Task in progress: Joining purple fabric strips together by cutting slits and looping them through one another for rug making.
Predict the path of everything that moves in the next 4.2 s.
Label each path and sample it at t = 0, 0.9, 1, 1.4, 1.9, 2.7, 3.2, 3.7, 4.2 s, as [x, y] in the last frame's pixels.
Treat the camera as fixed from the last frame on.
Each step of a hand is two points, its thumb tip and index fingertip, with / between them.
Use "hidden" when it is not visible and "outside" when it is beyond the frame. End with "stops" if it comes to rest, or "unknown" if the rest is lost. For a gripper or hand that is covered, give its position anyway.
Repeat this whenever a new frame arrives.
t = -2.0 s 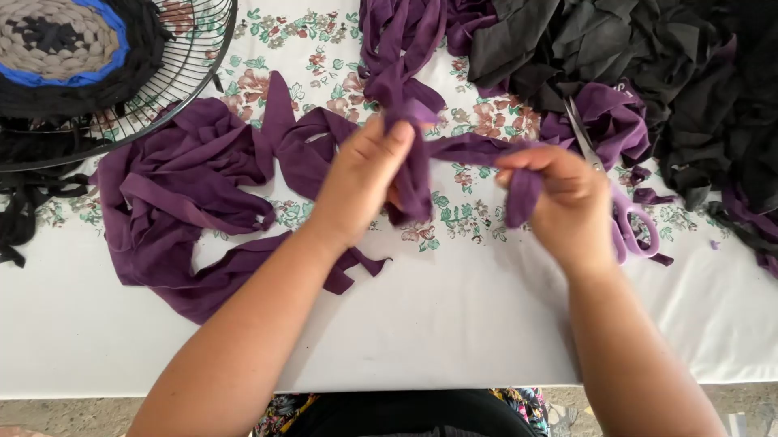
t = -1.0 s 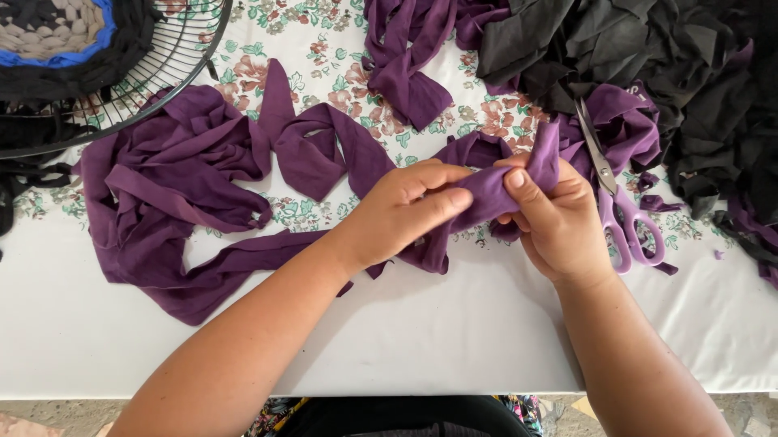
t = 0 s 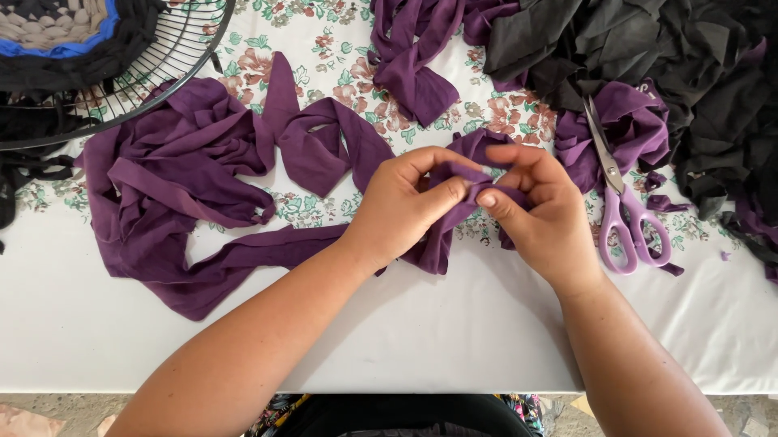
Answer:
shorter purple fabric strip: [486, 143] [505, 149] [503, 150] [490, 146] stops
left hand: [466, 184]/[477, 174] [455, 163]/[477, 161] [451, 154]/[475, 147] [463, 173]/[480, 174] [458, 166]/[473, 164] [480, 199]/[490, 181] [466, 185]/[477, 175] [472, 189]/[473, 179] [453, 167]/[459, 161]
right hand: [483, 190]/[492, 158] [498, 181]/[493, 180] [527, 163]/[522, 160] [473, 197]/[484, 189] [497, 178]/[502, 170] [501, 176]/[512, 182] [482, 190]/[493, 181] [489, 194]/[490, 186] [502, 181]/[501, 165]

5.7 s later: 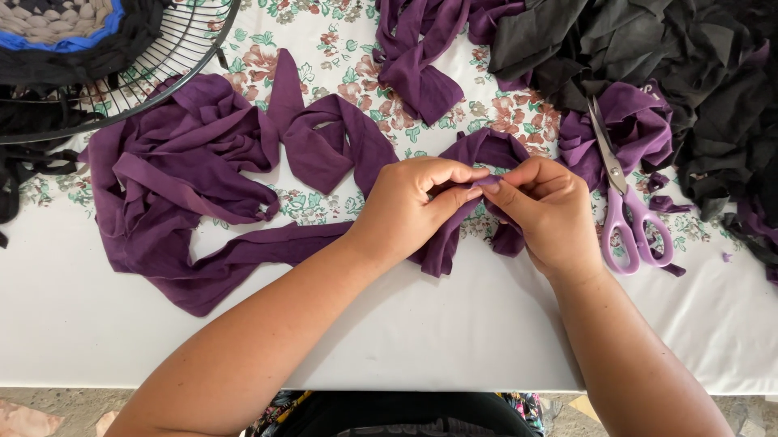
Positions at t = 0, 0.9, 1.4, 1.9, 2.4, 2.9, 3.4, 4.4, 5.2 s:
long purple fabric strip with pointed tip: [370, 143] [373, 143] [374, 146] [377, 148] [372, 168] [376, 143] [370, 141] [371, 139] [380, 140]
shorter purple fabric strip: [492, 144] [495, 145] [495, 146] [529, 167] [416, 248] [385, 305] [454, 253] [461, 247] [481, 214]
left hand: [477, 191]/[484, 175] [465, 193]/[472, 179] [476, 220]/[492, 205] [480, 195]/[484, 187] [356, 95]/[356, 88] [477, 193]/[486, 174] [475, 178]/[469, 171] [470, 181]/[467, 175] [473, 188]/[473, 181]
right hand: [495, 187]/[505, 188] [498, 199]/[492, 196] [498, 207]/[501, 196] [606, 143]/[605, 139] [507, 303]/[460, 291] [509, 179]/[506, 181] [651, 134]/[645, 135] [482, 191]/[472, 174] [501, 184]/[489, 154]

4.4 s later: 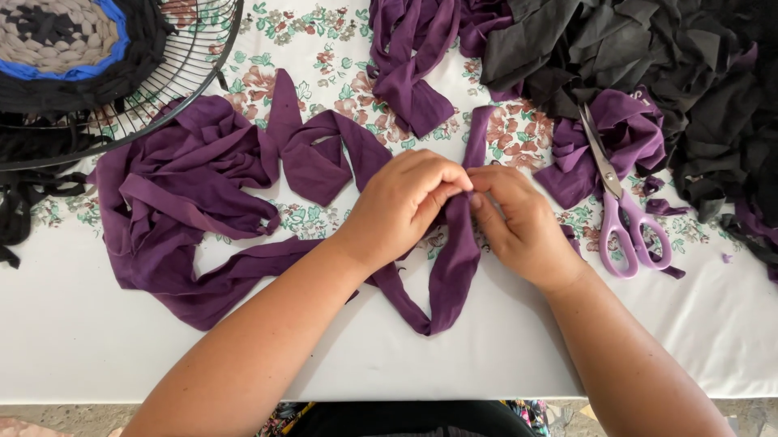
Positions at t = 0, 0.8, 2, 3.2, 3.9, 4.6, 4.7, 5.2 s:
long purple fabric strip with pointed tip: [365, 152] [373, 153] [374, 144] [392, 153] [414, 164] [369, 157] [371, 156] [342, 108]
shorter purple fabric strip: [456, 255] [474, 222] [489, 177] [545, 188] [561, 208] [529, 208] [539, 194] [630, 146]
left hand: [461, 190]/[458, 185] [465, 196]/[465, 190] [457, 185]/[452, 180] [479, 251]/[479, 200] [417, 160]/[414, 127] [491, 215]/[495, 186] [473, 202]/[465, 197] [401, 149]/[399, 144]
right hand: [475, 199]/[464, 182] [492, 192]/[480, 163] [523, 169]/[513, 167] [582, 150]/[579, 136] [651, 149]/[650, 143] [530, 183]/[523, 176] [561, 165]/[555, 164] [744, 141]/[719, 146]

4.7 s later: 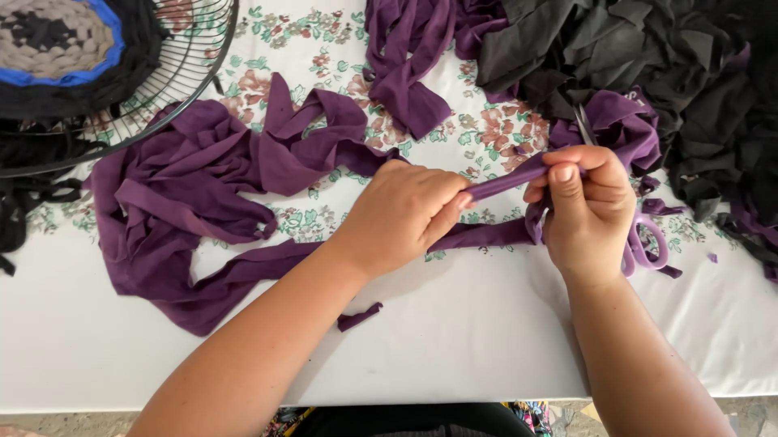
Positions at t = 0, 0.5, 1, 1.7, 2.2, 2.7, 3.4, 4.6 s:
long purple fabric strip with pointed tip: [365, 158] [335, 110] [353, 135] [344, 121] [370, 156] [348, 127] [359, 134] [373, 132]
shorter purple fabric strip: [532, 194] [621, 147] [537, 176] [510, 165] [541, 171] [524, 182] [527, 196] [525, 206]
left hand: [467, 204]/[459, 198] [395, 151]/[393, 146] [463, 216]/[454, 175] [441, 179]/[429, 172] [464, 186]/[458, 178] [421, 160]/[405, 160] [459, 194]/[463, 149] [445, 183]/[436, 179]
right hand: [554, 166]/[549, 165] [735, 141]/[710, 146] [475, 209]/[474, 217] [522, 170]/[504, 179] [492, 205]/[486, 199] [541, 256]/[535, 272] [486, 216]/[462, 207] [597, 149]/[610, 141]

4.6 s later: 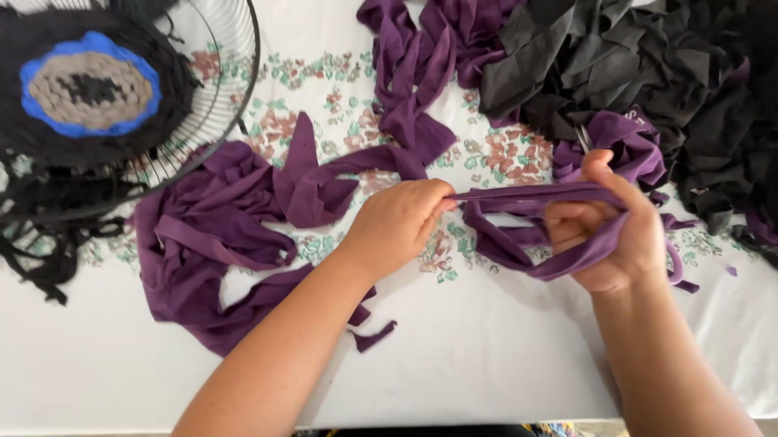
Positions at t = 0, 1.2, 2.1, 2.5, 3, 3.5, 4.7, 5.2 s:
long purple fabric strip with pointed tip: [383, 160] [357, 141] [360, 155] [352, 156] [373, 155] [366, 146] [456, 159] [434, 152]
shorter purple fabric strip: [529, 225] [522, 207] [493, 208] [493, 208] [493, 208] [493, 208] [381, 226] [350, 126]
small purple fabric scrap: [373, 337] [373, 337] [369, 332] [494, 283] [660, 218] stops
left hand: [453, 205]/[444, 201] [431, 171]/[430, 167] [430, 168]/[434, 158] [424, 172]/[426, 161] [454, 202]/[457, 187] [442, 197]/[440, 194] [346, 172]/[370, 145] [411, 159]/[361, 132]
right hand: [597, 167]/[608, 159] [515, 216]/[499, 247] [392, 371]/[359, 347] [555, 176]/[539, 158] [485, 205]/[473, 198] [466, 252]/[471, 267] [639, 140]/[656, 110] [559, 161]/[578, 115]

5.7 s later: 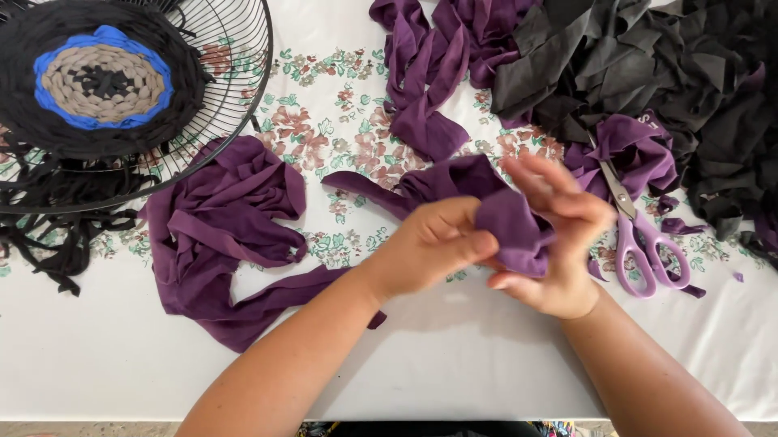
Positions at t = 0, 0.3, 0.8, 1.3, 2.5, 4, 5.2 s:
long purple fabric strip with pointed tip: [474, 194] [379, 175] [259, 189] [247, 191] [266, 182] stops
shorter purple fabric strip: [389, 194] [390, 209] [259, 238] [242, 242] hidden hidden hidden
wide purple fabric strip: [425, 97] [425, 97] [425, 97] [459, 84] [475, 184] [422, 115] [418, 141]
left hand: [495, 248]/[494, 249] [290, 117]/[303, 106] [377, 156]/[380, 131] [344, 144]/[333, 124] [451, 91]/[480, 81] [433, 168]/[422, 108] [465, 201]/[456, 146]
right hand: [486, 279]/[537, 208] [458, 235]/[460, 206] [319, 290]/[278, 238] [467, 148]/[469, 136] [459, 268]/[440, 257] [490, 197]/[469, 167] [494, 218]/[480, 215]

